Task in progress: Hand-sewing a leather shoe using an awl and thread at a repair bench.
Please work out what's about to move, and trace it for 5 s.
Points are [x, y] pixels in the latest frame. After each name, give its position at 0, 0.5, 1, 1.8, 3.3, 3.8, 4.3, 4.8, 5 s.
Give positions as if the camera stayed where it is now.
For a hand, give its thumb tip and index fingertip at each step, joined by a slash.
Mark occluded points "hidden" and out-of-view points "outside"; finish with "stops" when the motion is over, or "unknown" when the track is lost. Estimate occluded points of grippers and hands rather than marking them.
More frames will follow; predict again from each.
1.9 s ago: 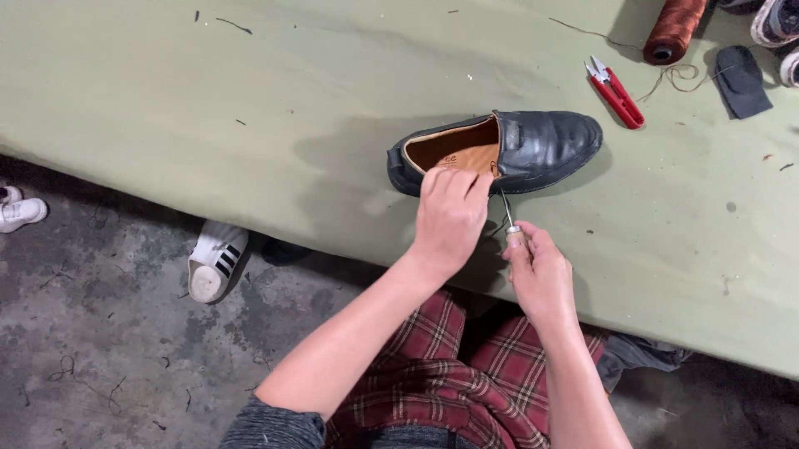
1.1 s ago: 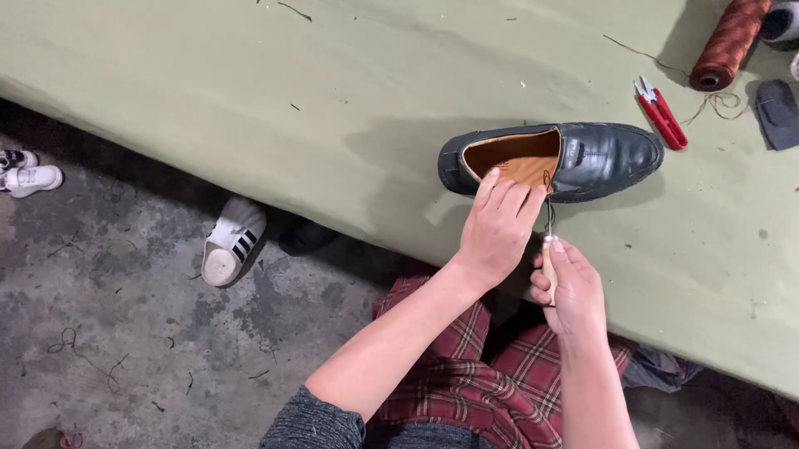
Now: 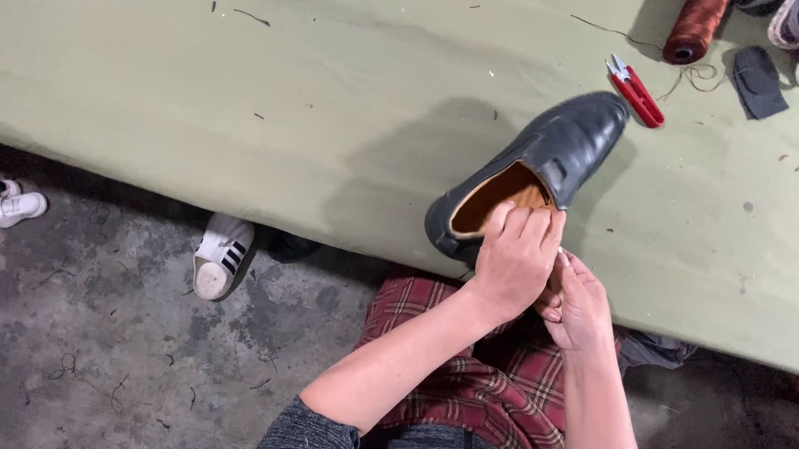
wooden-handled awl: [558, 259] [553, 265] [563, 253] [563, 251] [543, 240] [552, 246] [555, 238] [566, 239] [581, 224]
left hand: [551, 233]/[560, 213] [527, 223]/[536, 209] [523, 192]/[524, 195] [543, 162]/[527, 166] [522, 184]/[513, 183] [514, 188]/[521, 182] [516, 191]/[532, 147] [518, 211]/[534, 141] [513, 210]/[548, 133]
right hand: [561, 256]/[549, 254] [556, 256]/[543, 250] [566, 255]/[556, 251] [553, 258]/[561, 251] [543, 249]/[550, 236] [552, 263]/[570, 232] [567, 247]/[570, 246] [568, 260]/[581, 234] [588, 234]/[583, 214]

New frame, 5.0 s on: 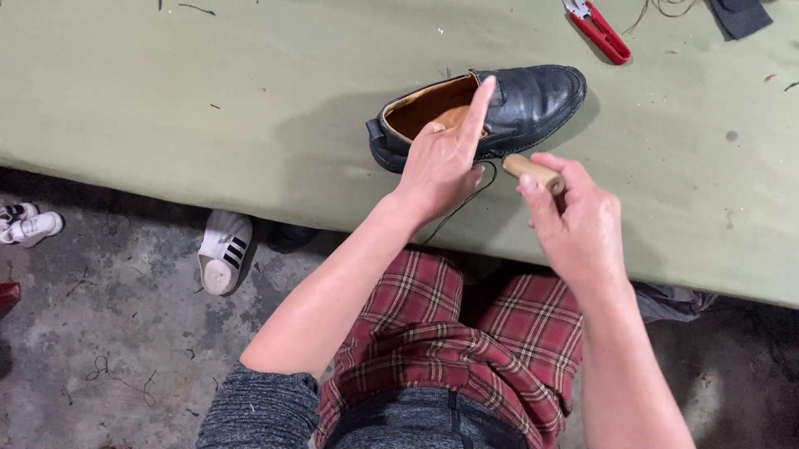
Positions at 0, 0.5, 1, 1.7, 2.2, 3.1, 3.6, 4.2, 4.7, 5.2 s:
black leather loafer: [489, 118] [482, 103] [505, 104] [505, 105] [506, 104] [482, 108] [483, 104] [483, 116] stops
wooden-handled awl: [524, 170] [514, 123] [491, 79] [490, 84] [493, 90] [511, 140] [504, 206] [494, 204] stops
dark sewing thread: [472, 196] [472, 196] [464, 208] [496, 202] [505, 222] [465, 211] stops
left hand: [472, 168]/[487, 81] [492, 151]/[492, 151] [495, 122]/[479, 136] [494, 128]/[478, 140] [489, 138]/[487, 138] [494, 155]/[495, 154] [465, 148]/[501, 146] [460, 138]/[479, 130] [461, 128]/[482, 114] [491, 122]/[500, 113]
right hand: [526, 178]/[531, 160] [512, 141]/[533, 119] [486, 176]/[505, 162] [509, 198]/[508, 205] [521, 212]/[516, 215] [523, 133]/[544, 100] [509, 211]/[519, 187] [493, 210]/[504, 193] [481, 215]/[503, 189] [487, 215]/[504, 188]

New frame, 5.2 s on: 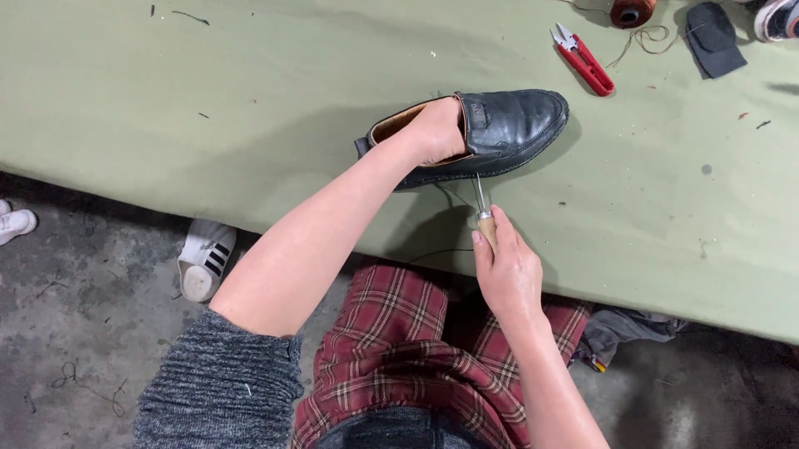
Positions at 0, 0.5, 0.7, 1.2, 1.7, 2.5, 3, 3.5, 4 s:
black leather loafer: [472, 137] [473, 137] [471, 136] [471, 135] [471, 137] [446, 84] [470, 109] [486, 133] [474, 161]
wooden-handled awl: [486, 224] [486, 224] [485, 224] [497, 218] [499, 219] [559, 238] [532, 182] [567, 146] [561, 165]
left hand: [483, 145]/[492, 137] [479, 146]/[481, 146] [475, 144]/[474, 146] [460, 160]/[442, 164] [459, 177]/[457, 163] [460, 124]/[456, 113] [433, 89]/[468, 49] [450, 97]/[462, 108] [450, 136]/[449, 145]
right hand: [475, 236]/[493, 210] [476, 236]/[494, 209] [478, 234]/[495, 208] [496, 227]/[500, 205] [500, 220]/[497, 208] [557, 244]/[556, 229] [502, 181]/[512, 195] [530, 175]/[543, 164] [538, 186]/[548, 177]

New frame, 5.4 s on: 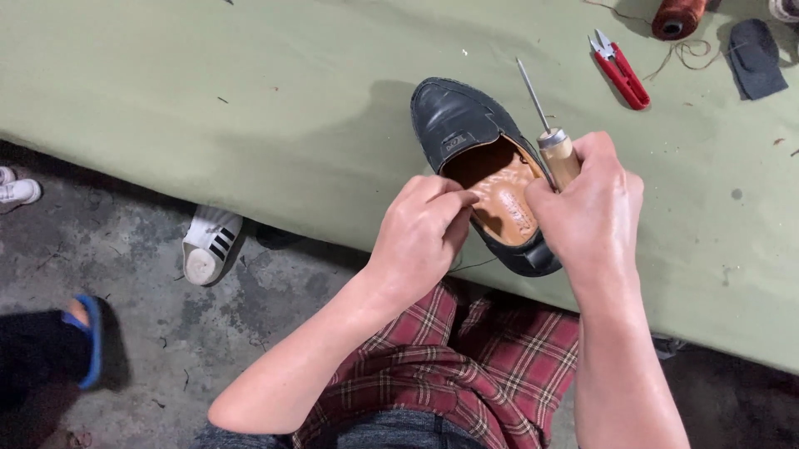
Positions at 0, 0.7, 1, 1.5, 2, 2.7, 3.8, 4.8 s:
black leather loafer: [482, 168] [460, 166] [469, 166] [524, 163] [527, 164] [510, 171] [518, 161] [516, 167]
wooden-handled awl: [556, 147] [490, 230] [530, 257] [589, 255] [576, 243] [586, 237] [570, 248] [584, 280]
dark sewing thread: [474, 264] hidden hidden hidden hidden [512, 258] [513, 271] [533, 251]
left hand: [464, 207]/[473, 201] [472, 191]/[479, 187] [474, 180]/[477, 177] [520, 192]/[523, 191] [529, 208]/[536, 199] [505, 211]/[521, 204] [500, 169]/[507, 175] [497, 195]/[486, 199]
right hand: [547, 183]/[567, 173] [492, 231]/[498, 236] [494, 232]/[512, 247] [525, 239]/[549, 229] [531, 230]/[535, 236] [543, 228]/[548, 232] [533, 245]/[539, 251] [549, 279]/[556, 286]

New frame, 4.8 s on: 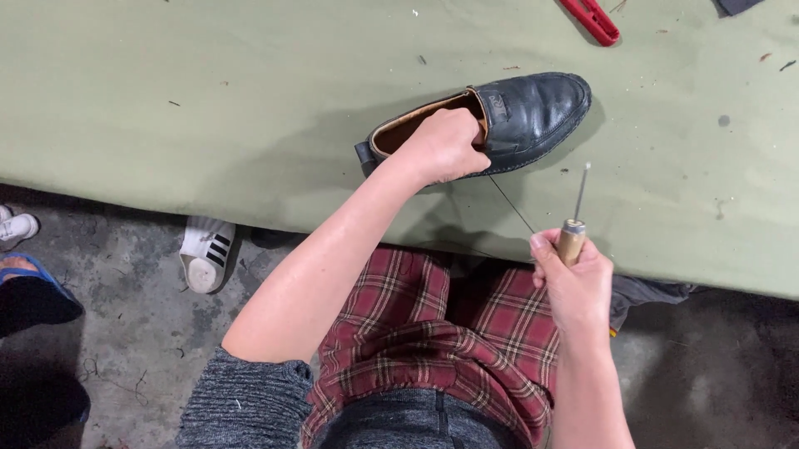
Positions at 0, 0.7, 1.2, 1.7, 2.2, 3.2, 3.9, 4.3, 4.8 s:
black leather loafer: [489, 127] [493, 89] [488, 89] [508, 104] [513, 103] [490, 101] stops
wooden-handled awl: [572, 234] [784, 115] [605, 178] [637, 164] [605, 153] [581, 169] [594, 176] [641, 155] [645, 165]
dark sewing thread: [518, 212] [676, 134] [566, 175] [561, 157] [545, 158] [526, 168] [533, 172] [557, 177] [562, 186]
left hand: [474, 160]/[463, 165] [494, 77]/[499, 79] [509, 101]/[506, 101] [529, 126]/[527, 120] [520, 155]/[520, 152] [488, 137]/[492, 135] [486, 135]/[493, 135] [484, 137]/[490, 120] [482, 127]/[486, 116]
right hand: [535, 239]/[544, 244] [706, 120]/[724, 124] [542, 182]/[571, 164] [565, 168]/[589, 137] [545, 159]/[558, 151] [531, 174]/[543, 169] [542, 180]/[557, 173] [578, 159]/[597, 151] [595, 178]/[614, 164]

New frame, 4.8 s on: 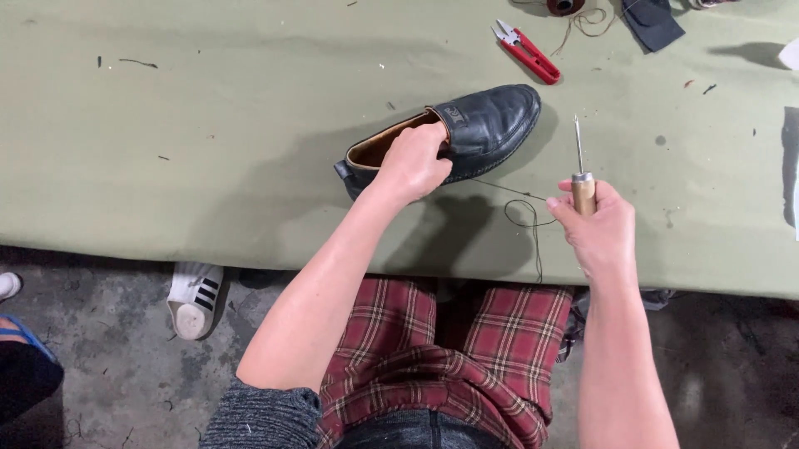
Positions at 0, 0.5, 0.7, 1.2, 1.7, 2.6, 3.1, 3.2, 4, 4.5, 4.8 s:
black leather loafer: [452, 140] [441, 125] stops
wooden-handled awl: [583, 188] [591, 174] [573, 179] [572, 168] [570, 141] [578, 158] stops
red thread snips: [527, 54] [527, 54] [527, 54] [527, 54] [527, 54] [594, 19] [509, 183] [504, 183] [479, 176] stops
dark sewing thread: [524, 210] [527, 204] [523, 205] [524, 217] [513, 215] [508, 215] [502, 221] [501, 222] [487, 221] stops
left hand: [447, 161]/[451, 152] [445, 145]/[447, 125] [490, 178]/[499, 159] [475, 194]/[480, 199] [465, 215]/[476, 212] [463, 212]/[468, 199] [456, 215]/[446, 192] [456, 214]/[451, 195] [456, 207]/[458, 200] stops
right hand: [551, 200]/[566, 187] [547, 196]/[563, 179] [528, 198]/[548, 175] [546, 189]/[560, 174] [572, 157]/[590, 142] [600, 46]/[596, 32] [507, 201]/[513, 174] [503, 201]/[510, 171] [490, 192]/[488, 170] stops

